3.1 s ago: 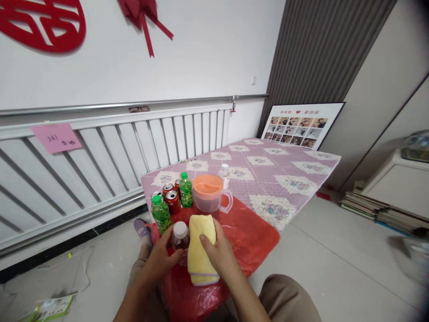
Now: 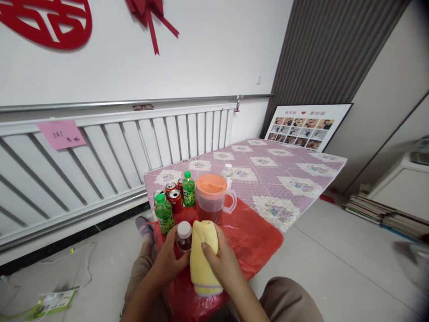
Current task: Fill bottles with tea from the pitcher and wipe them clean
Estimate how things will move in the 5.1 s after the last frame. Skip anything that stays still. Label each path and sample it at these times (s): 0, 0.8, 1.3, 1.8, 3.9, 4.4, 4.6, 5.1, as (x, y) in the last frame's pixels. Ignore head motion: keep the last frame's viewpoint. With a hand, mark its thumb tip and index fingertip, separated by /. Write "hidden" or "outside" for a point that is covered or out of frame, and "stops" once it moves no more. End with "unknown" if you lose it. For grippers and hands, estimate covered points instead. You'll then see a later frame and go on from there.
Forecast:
folded yellow cloth: (206, 258) (202, 271) (205, 240) (206, 243) (188, 236) (204, 223) (203, 230) (204, 244)
right hand: (206, 243)/(209, 222) (199, 262)/(200, 237) (201, 227)/(201, 218) (204, 227)/(204, 214) (187, 224)/(179, 209) (203, 211)/(198, 199) (202, 217)/(199, 205) (205, 230)/(205, 216)

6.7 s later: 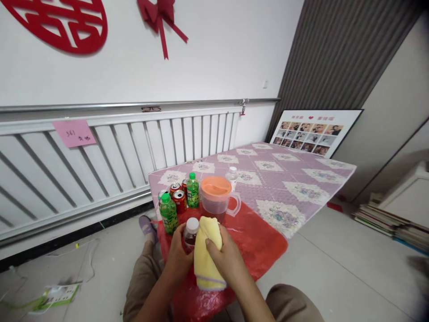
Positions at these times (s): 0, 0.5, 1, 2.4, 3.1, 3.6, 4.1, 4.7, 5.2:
folded yellow cloth: (209, 253) (210, 252) (209, 254) (206, 262) (210, 262) (211, 261) (202, 268) (211, 241) (210, 245)
left hand: (198, 245)/(186, 223) (196, 243)/(189, 223) (194, 245)/(186, 225) (195, 244)/(185, 223) (196, 245)/(187, 224) (198, 246)/(196, 220) (195, 242)/(189, 222) stops
right hand: (210, 239)/(211, 222) (212, 239)/(213, 221) (211, 241)/(213, 221) (207, 251)/(205, 231) (210, 250)/(208, 231) (212, 249)/(210, 230) (205, 262)/(198, 239) (213, 231)/(211, 214) (209, 236)/(206, 219)

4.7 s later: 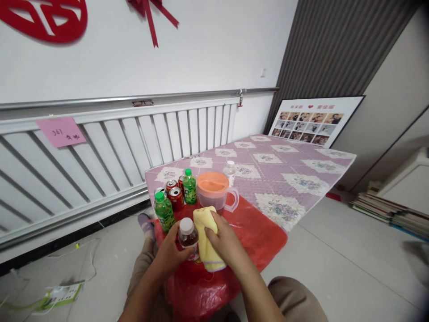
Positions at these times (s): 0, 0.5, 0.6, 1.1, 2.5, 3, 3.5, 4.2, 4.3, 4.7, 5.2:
folded yellow cloth: (208, 239) (208, 244) (208, 240) (209, 250) (205, 257) (204, 250) (205, 247) (204, 251) (203, 250) (201, 258) (200, 247)
left hand: (192, 247)/(186, 220) (192, 245)/(185, 221) (192, 245)/(185, 222) (194, 243)/(181, 220) (189, 234)/(186, 218) (189, 234)/(184, 221) unknown
right hand: (210, 228)/(208, 211) (206, 234)/(203, 217) (206, 233)/(205, 213) (207, 238)/(207, 220) (204, 246)/(207, 227) (204, 239)/(208, 222) (206, 240)/(211, 218) (205, 242)/(208, 223) (205, 240)/(208, 220) (202, 248)/(204, 230) (204, 239)/(208, 220)

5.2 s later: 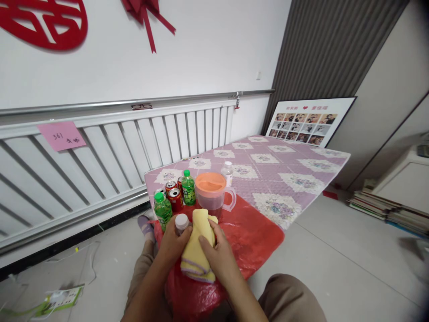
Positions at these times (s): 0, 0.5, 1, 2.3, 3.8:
folded yellow cloth: (199, 245) (201, 254) (200, 246) (200, 244) (176, 249)
left hand: (190, 226)/(186, 220) (189, 240)/(188, 219) (189, 235)/(178, 218) (187, 239)/(178, 218) (182, 231)/(178, 220)
right hand: (203, 237)/(206, 219) (202, 243)/(204, 228) (201, 239)/(202, 221) (200, 237)/(202, 219) (194, 269)/(176, 255)

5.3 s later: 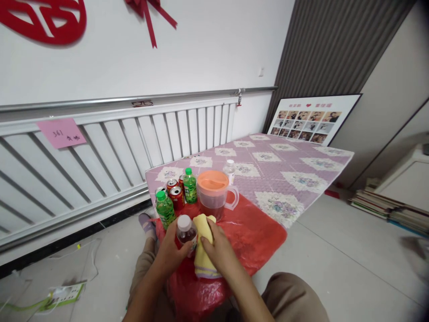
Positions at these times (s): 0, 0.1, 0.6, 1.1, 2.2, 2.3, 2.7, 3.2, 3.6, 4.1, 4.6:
left hand: (190, 240)/(183, 218) (187, 241)/(182, 217) (190, 242)/(182, 215) (188, 238)/(185, 220) (186, 243)/(180, 219) (186, 242)/(181, 219) (187, 241)/(180, 220) (188, 239)/(181, 221) (183, 234)/(178, 212) (188, 229)/(185, 216) (187, 235)/(183, 217)
right hand: (206, 236)/(205, 217) (205, 232)/(206, 211) (206, 238)/(207, 223) (204, 239)/(205, 224) (205, 234)/(206, 219) (204, 232)/(206, 216) (204, 240)/(204, 226) (204, 233)/(204, 216) (206, 242)/(205, 229) (202, 235)/(202, 217) (202, 235)/(203, 220)

